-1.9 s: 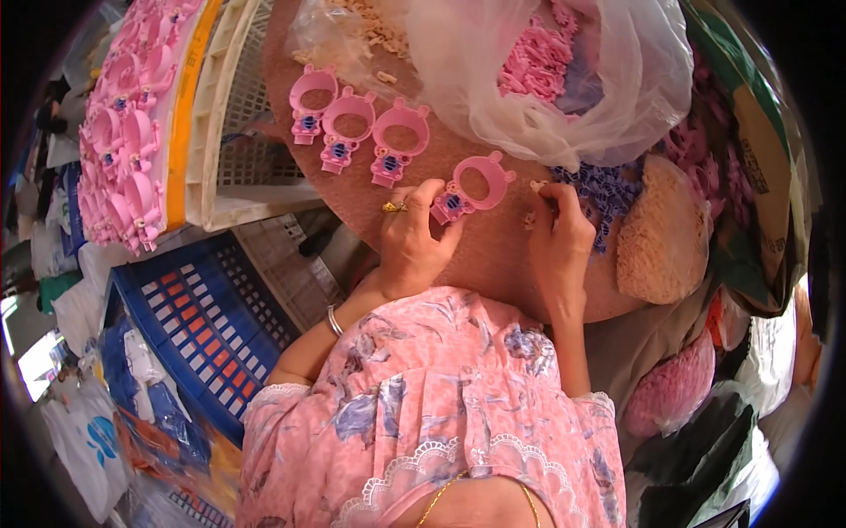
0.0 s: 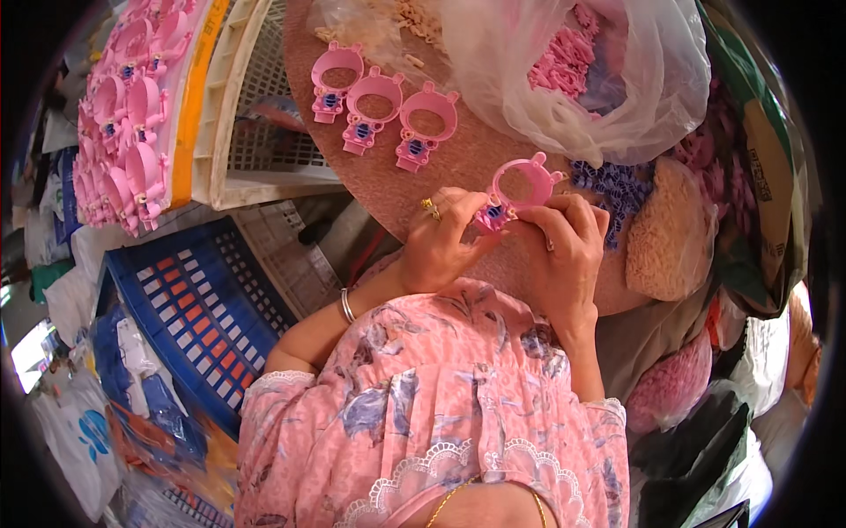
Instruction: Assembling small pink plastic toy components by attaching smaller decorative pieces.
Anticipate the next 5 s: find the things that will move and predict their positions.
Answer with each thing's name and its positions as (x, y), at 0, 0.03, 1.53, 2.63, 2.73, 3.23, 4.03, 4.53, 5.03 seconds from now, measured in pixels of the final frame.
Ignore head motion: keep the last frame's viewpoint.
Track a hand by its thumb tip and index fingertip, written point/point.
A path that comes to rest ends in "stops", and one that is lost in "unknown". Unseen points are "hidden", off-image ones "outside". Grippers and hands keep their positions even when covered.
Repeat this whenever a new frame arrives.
pink bunny toy shell: (517, 191) (516, 191) (514, 183) (492, 172) (481, 155) (441, 109) (453, 94) (489, 112) (496, 121)
small pink toy arm: hidden hidden hidden hidden hidden hidden (579, 96) (518, 155) (511, 155)
left hand: (500, 233)/(484, 191) (501, 232)/(486, 193) (504, 230)/(473, 181) (473, 207)/(472, 167) (460, 187)/(461, 154) (406, 132)/(426, 121) (417, 114)/(443, 113) (454, 133)/(471, 114) (471, 151)/(466, 120)
right hand: (519, 223)/(528, 212) (517, 223)/(526, 213) (525, 216)/(569, 200) (575, 143)/(584, 114) (585, 100)/(585, 79) (559, 84)/(559, 78) (558, 106)/(570, 85) (506, 171)/(533, 138) (504, 164)/(525, 140)

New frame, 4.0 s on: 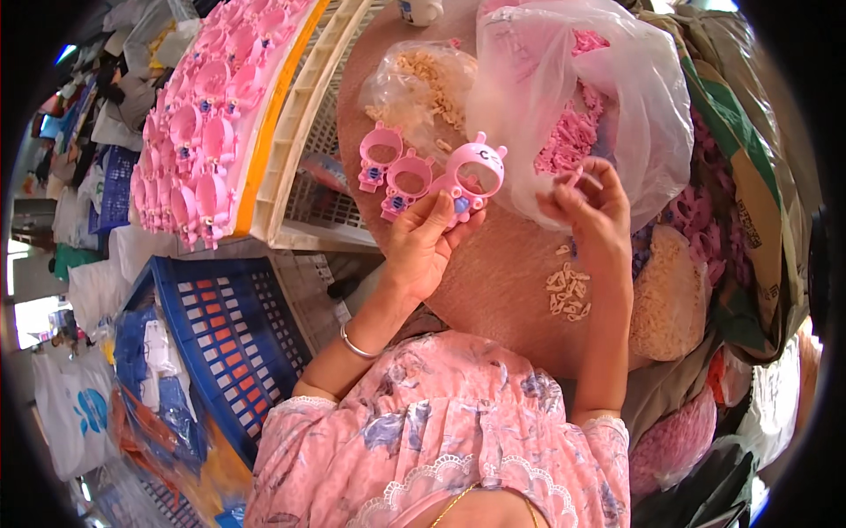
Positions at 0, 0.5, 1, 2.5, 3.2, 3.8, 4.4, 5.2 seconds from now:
pink bunny toy shell: (472, 178) (500, 194) (505, 202) (494, 207) (510, 227) (476, 234) (465, 218) (481, 225)
small pink toy arm: (575, 177) (522, 230) (516, 230) (546, 222) (515, 247) (470, 237) (457, 216) (479, 240)
left hand: (442, 193)/(463, 193) (470, 211)/(486, 195) (482, 226)/(482, 200) (463, 217)/(483, 212) (492, 253)/(486, 220) (455, 250)/(466, 239) (436, 228)/(456, 221) (456, 248)/(461, 230)
right hand: (557, 187)/(569, 168) (511, 244)/(535, 216) (510, 238)/(528, 217) (535, 228)/(542, 206) (513, 254)/(525, 227) (517, 238)/(533, 206) (503, 255)/(497, 247) (487, 258)/(513, 239)

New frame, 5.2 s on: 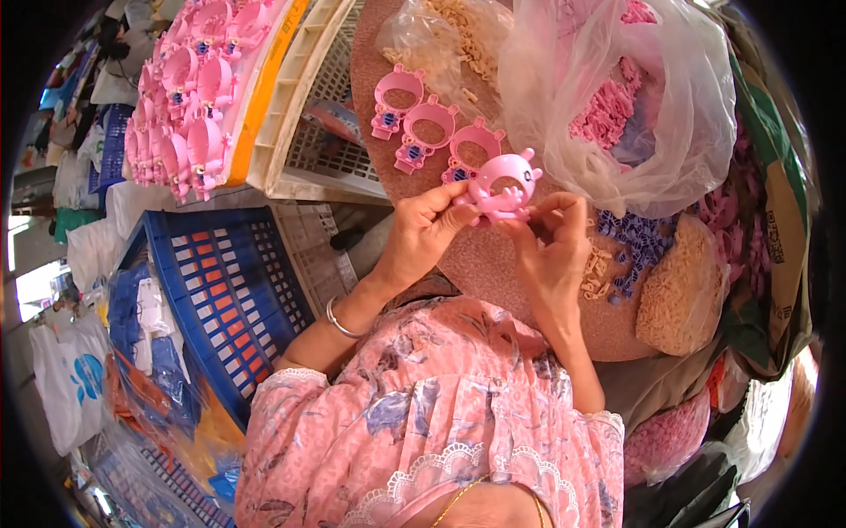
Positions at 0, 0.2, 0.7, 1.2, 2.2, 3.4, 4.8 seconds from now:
pink bunny toy shell: (502, 185) (488, 182) (512, 211) (516, 214) (554, 278) (524, 230) (524, 218)
small pink toy arm: (498, 201) (479, 190) (511, 228) (512, 229) (544, 292) (516, 254) (522, 244)
small pink toy arm: (510, 215) (499, 218) (520, 246) (525, 251) hidden (537, 260) (542, 255)
left hand: (473, 207)/(479, 188) (457, 199)/(475, 184) (484, 232)/(490, 210) (489, 231)/(497, 211) (503, 290)/(529, 276) (505, 269)/(503, 223) (508, 262)/(503, 219)
right hand: (505, 221)/(536, 203) (495, 223)/(525, 196) (517, 253)/(527, 237) (519, 259)/(533, 243) (533, 274)/(548, 228) (533, 265)/(552, 243) (525, 270)/(549, 239)

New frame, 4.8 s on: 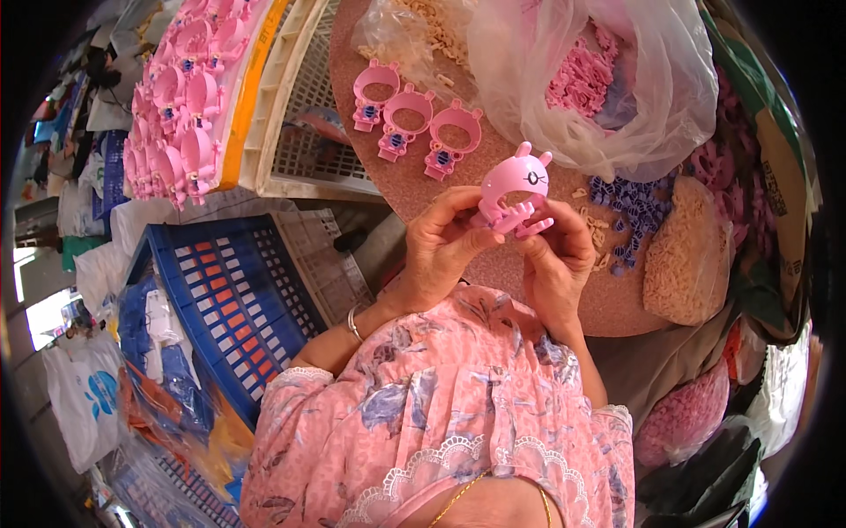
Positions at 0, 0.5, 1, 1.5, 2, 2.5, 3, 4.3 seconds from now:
pink bunny toy shell: (512, 191) (504, 190) (533, 250) (532, 277) (534, 269) (528, 256) (530, 231) (520, 206)
small pink toy arm: (513, 218) (501, 196) (514, 242) (525, 293) (528, 269) (527, 259) (527, 250) (519, 229)
small pink toy arm: (534, 227) (538, 226) (571, 231) (570, 216) (604, 221) hidden hidden (537, 238)
left hand: (501, 237)/(491, 194) (492, 210)/(493, 195) (502, 265)/(505, 235) (498, 272)/(511, 273) (498, 258)/(513, 264) (502, 260)/(513, 261) (496, 250)/(510, 237) (507, 243)/(501, 208)
right hand: (518, 244)/(539, 210) (541, 233)/(542, 220) (560, 242)/(554, 223) (562, 225)/(568, 205) (592, 228)/(601, 208) (534, 254)/(533, 240) (575, 245)/(578, 193) (529, 244)/(541, 227)

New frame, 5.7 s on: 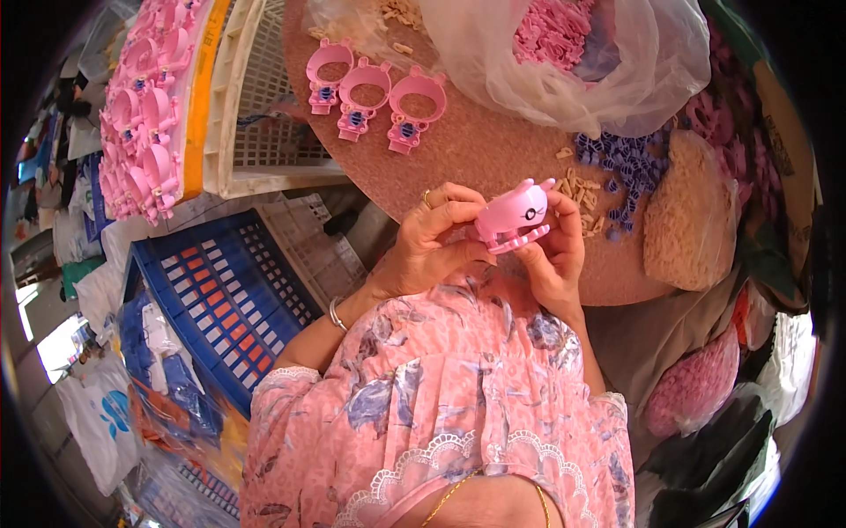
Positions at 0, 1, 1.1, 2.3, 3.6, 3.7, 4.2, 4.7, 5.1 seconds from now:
pink bunny toy shell: (510, 215) (524, 243) (523, 247) (507, 194) (84, 104) (107, 70) hidden hidden hidden
small pink toy arm: (504, 243) (507, 275) (506, 279) (504, 221) hidden hidden hidden hidden hidden
small pink toy arm: (529, 236) (542, 276) (541, 281) (529, 224) hidden hidden hidden hidden hidden
left hand: (490, 264)/(493, 220) (490, 280)/(498, 234) (488, 284)/(498, 238) (492, 249)/(495, 199) (102, 107)/(90, 112) (120, 80)/(107, 84) (127, 67)/(124, 62) (313, 175)/(317, 154) (427, 157)/(415, 122)
right hand: (516, 246)/(535, 192) (516, 302)/(545, 221) (516, 303)/(546, 222) (512, 247)/(536, 173) (526, 194)/(533, 170) (524, 192)/(531, 170) (534, 209)/(538, 195) (517, 227)/(516, 217) (541, 231)/(543, 223)

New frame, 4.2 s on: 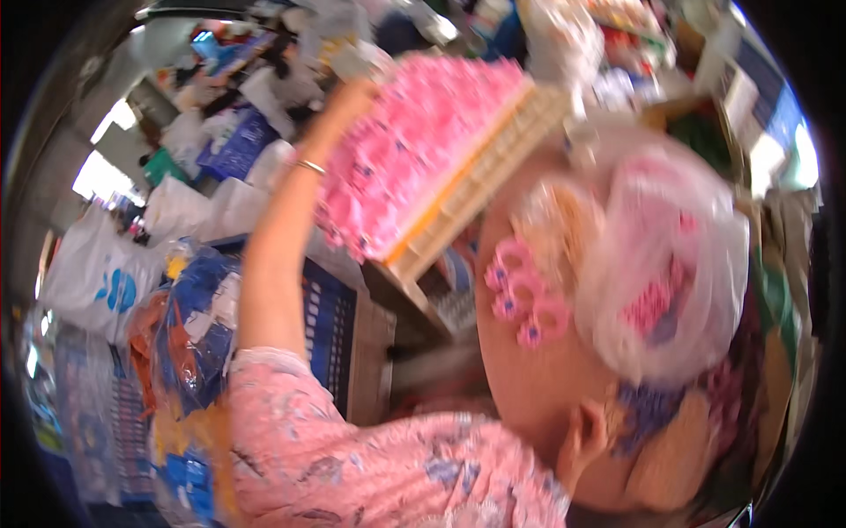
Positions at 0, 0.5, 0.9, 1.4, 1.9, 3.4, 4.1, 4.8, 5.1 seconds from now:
pink bunny toy shell: (546, 319) (546, 319) (550, 314) (558, 346) (566, 353) (580, 371) (571, 373) (578, 369) (568, 355)
left hand: (383, 103)/(383, 94) (480, 317)/(495, 308) (530, 347)/(542, 322) (531, 371)/(550, 348) (535, 374)/(554, 349) (541, 390)/(552, 377) (537, 393)/(557, 383) (539, 385)/(562, 375) (540, 365)/(550, 347)
right hand: (574, 413)/(582, 404) (559, 419)/(565, 411) (573, 428)/(578, 422) (609, 402)/(614, 384) (569, 389)/(571, 377) (561, 391)/(599, 387) (581, 383)/(584, 374) (579, 382)/(590, 372) (580, 389)/(589, 379)

